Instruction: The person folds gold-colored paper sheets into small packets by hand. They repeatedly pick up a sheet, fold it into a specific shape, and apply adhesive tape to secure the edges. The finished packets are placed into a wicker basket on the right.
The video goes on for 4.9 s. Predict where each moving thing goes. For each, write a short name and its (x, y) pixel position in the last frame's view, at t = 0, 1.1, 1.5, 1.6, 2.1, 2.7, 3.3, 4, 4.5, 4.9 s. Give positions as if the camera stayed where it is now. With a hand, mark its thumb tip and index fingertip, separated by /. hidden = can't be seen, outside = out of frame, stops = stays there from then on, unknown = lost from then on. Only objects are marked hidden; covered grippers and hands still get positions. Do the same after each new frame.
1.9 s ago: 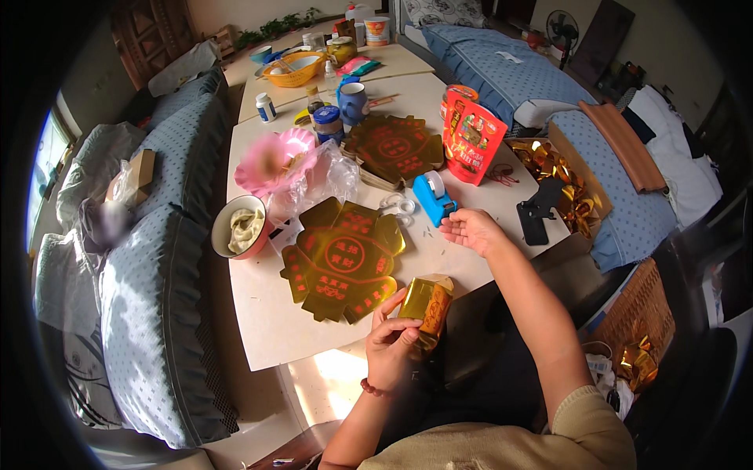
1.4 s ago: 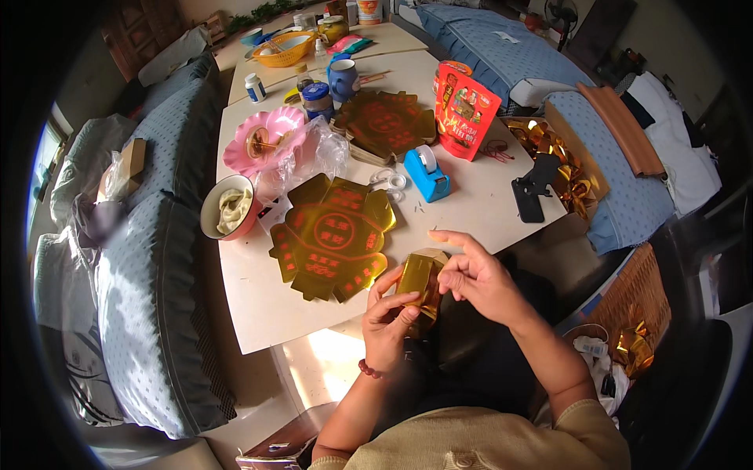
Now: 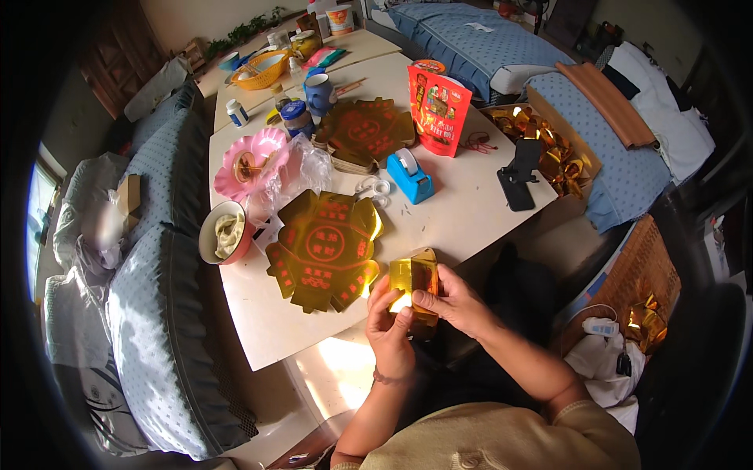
folded gold paper packet: (414, 288) (479, 317) (495, 313) (506, 316) (663, 324) (642, 316) stops
gold paper sheet with red print: (325, 244) (325, 244) (325, 244) (325, 244) (325, 244) (325, 244) (330, 243) (328, 244) (322, 267) (327, 267)
left hand: (406, 309)/(396, 291) (424, 320)/(442, 311) (434, 315)/(451, 307) (442, 315)/(460, 309) (419, 327)/(430, 323) (364, 336)/(364, 329) (322, 330)/(309, 309) (319, 326)/(310, 306) (292, 321)/(293, 312) (299, 324)/(293, 310)
right hand: (415, 293)/(416, 271) (511, 304)/(519, 298) (536, 301)/(537, 289) (541, 305)/(544, 298) (664, 351)/(668, 346) (468, 297)/(465, 272) (322, 314)/(317, 277) (329, 302)/(334, 293) (319, 320)/(323, 315) (321, 332)/(318, 306)

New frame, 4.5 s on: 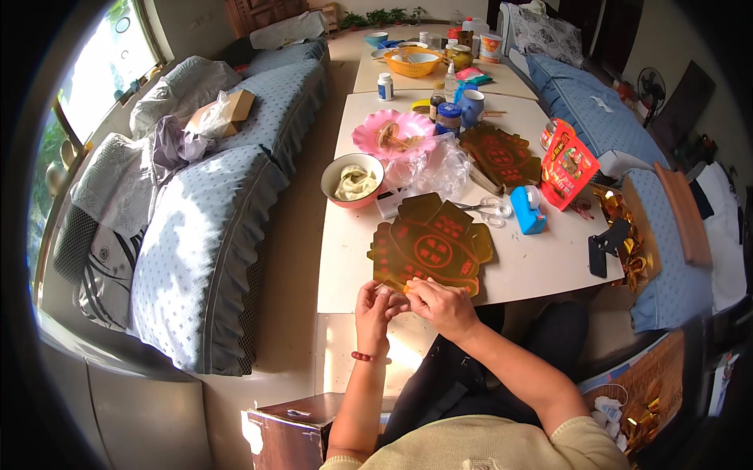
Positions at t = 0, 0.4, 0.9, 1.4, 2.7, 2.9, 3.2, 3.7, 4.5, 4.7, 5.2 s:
gold paper sheet with red print: (433, 250) (434, 253) (432, 253) (435, 236) (502, 365) (502, 372) (506, 373) (520, 362) (509, 376) stops
left hand: (382, 285)/(383, 278) (386, 290)/(381, 276) (386, 291)/(380, 276) (378, 289)/(390, 279) (487, 341)/(475, 348) (499, 348)/(492, 347) (503, 353)/(493, 347) (500, 345)/(489, 344) (481, 366)/(469, 373) (477, 368)/(475, 368) (487, 359)/(486, 355)
right hand: (413, 293)/(420, 290) (405, 306)/(413, 282) (406, 302)/(408, 281) (419, 297)/(418, 293) (539, 330)/(542, 304) (510, 346)/(519, 313) (510, 350)/(515, 335) (536, 328)/(558, 296) (512, 363)/(533, 313) (512, 369)/(528, 321) (514, 360)/(527, 322)

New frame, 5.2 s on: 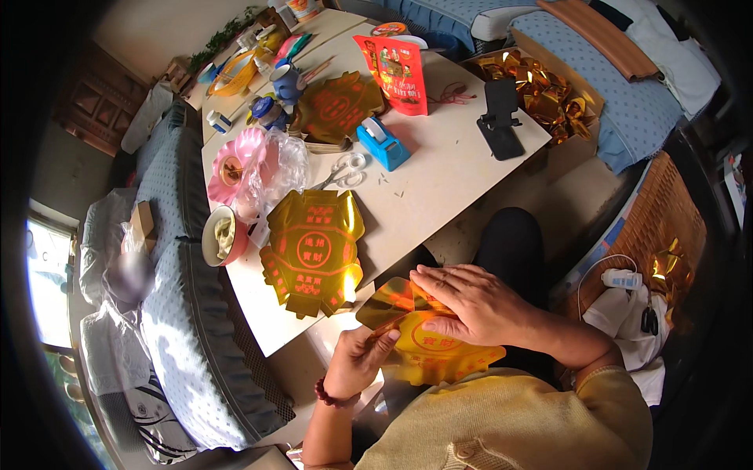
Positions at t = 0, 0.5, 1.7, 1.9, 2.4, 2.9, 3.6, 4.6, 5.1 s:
gold paper sheet with red print: (437, 335) (428, 316) (417, 312) (425, 339) (433, 344) (439, 321) (449, 317) (454, 338) (458, 341)
left hand: (398, 336)/(402, 328) (384, 321)/(387, 312) (369, 311)/(371, 306) (393, 321)/(393, 314) (412, 312)/(414, 283) (417, 311)/(365, 273) (404, 319)/(382, 301) (435, 333)/(408, 296) (453, 332)/(437, 305)
right hand: (426, 326)/(422, 276) (436, 313)/(434, 263) (450, 295)/(454, 248) (432, 313)/(418, 265) (437, 314)/(441, 299) (445, 289)/(449, 279) (453, 279)/(461, 276) (459, 297)/(466, 288) (454, 308)/(464, 295)

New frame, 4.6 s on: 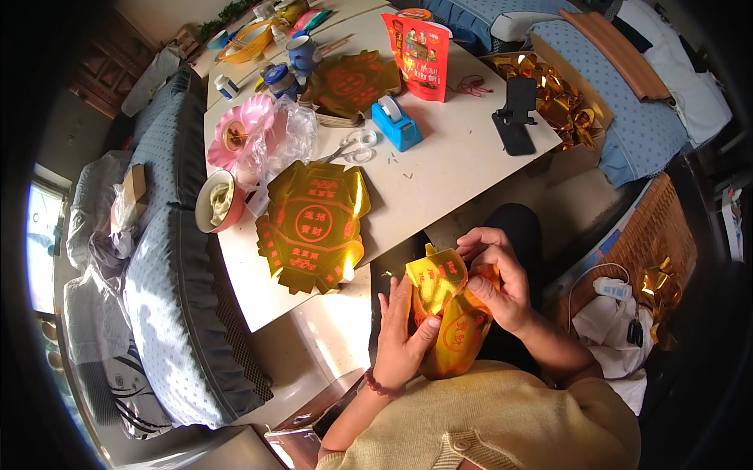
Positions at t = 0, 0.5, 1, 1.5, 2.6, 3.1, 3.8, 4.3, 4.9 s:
gold paper sheet with red print: (454, 325) (459, 329) (462, 324) (460, 281) (444, 279) (435, 328) (420, 337) (416, 329) (426, 328)
left hand: (434, 319)/(407, 280) (453, 320)/(438, 291) (449, 307)/(448, 283) (454, 300)/(418, 256) (426, 311)/(388, 257) (409, 301)/(410, 303) (393, 306)/(396, 311) (410, 318)/(414, 321) (407, 312)/(419, 305)
right hand: (466, 283)/(473, 275) (462, 294)/(471, 281) (464, 287)/(473, 279) (494, 251)/(500, 246) (488, 271)/(492, 258) (452, 298)/(453, 277) (433, 300)/(409, 275) (446, 309)/(401, 277) (438, 328)/(421, 301)

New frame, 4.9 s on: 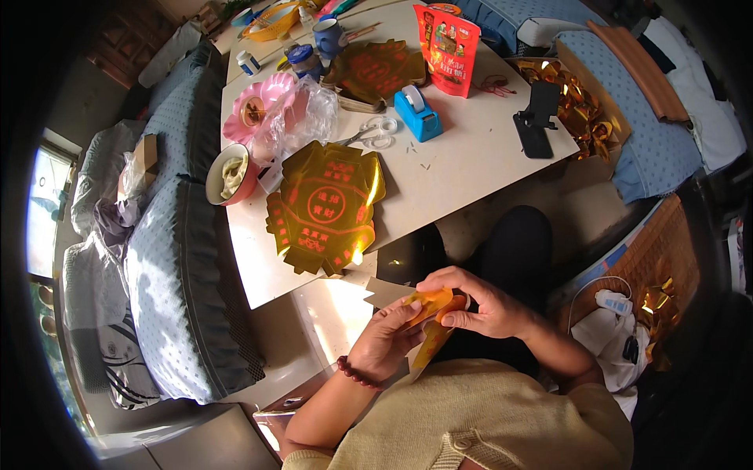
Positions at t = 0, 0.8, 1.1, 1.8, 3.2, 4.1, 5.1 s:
gold paper sheet with red print: (431, 320) (428, 313) (426, 313) (423, 301) (432, 319) (426, 311) (428, 304)
left hand: (412, 301)/(426, 296) (430, 311)/(435, 292) (424, 305)/(429, 294) (435, 312)/(439, 303) (441, 315)/(449, 305) (440, 319)/(437, 282) (436, 309)/(438, 282)
right hand: (442, 320)/(429, 291) (452, 328)/(464, 309) (446, 335)/(459, 320) (448, 300)/(459, 296) (449, 288)/(455, 280) (440, 298)/(453, 313) (442, 278)/(449, 286)

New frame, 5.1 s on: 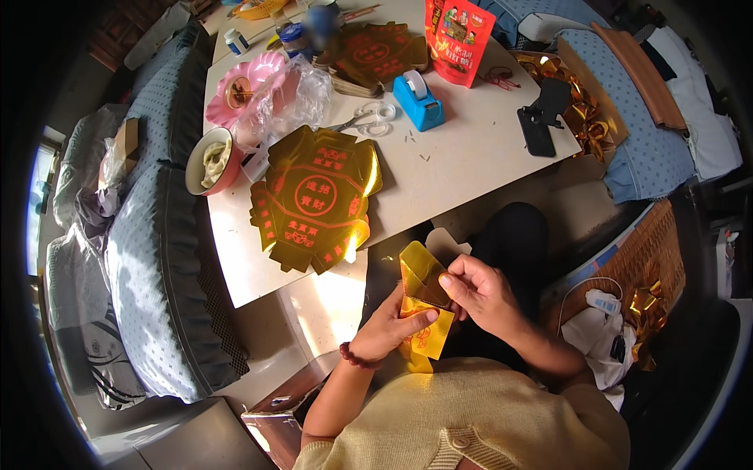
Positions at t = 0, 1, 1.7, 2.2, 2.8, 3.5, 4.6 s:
gold paper sheet with red print: (426, 305) (429, 304) (427, 305) (434, 298) (421, 301) (382, 209) (390, 210)
left hand: (435, 312)/(435, 282) (432, 302)/(432, 272) (427, 301)/(424, 267) (432, 295)/(429, 258) (369, 269)/(405, 247) (323, 204)/(302, 181) (407, 214)/(418, 181)
right hand: (442, 279)/(448, 287) (447, 277)/(452, 281) (438, 292)/(436, 273) (444, 279)/(447, 280) (475, 260)/(459, 233) (436, 176)/(443, 155) (446, 187)/(443, 181)

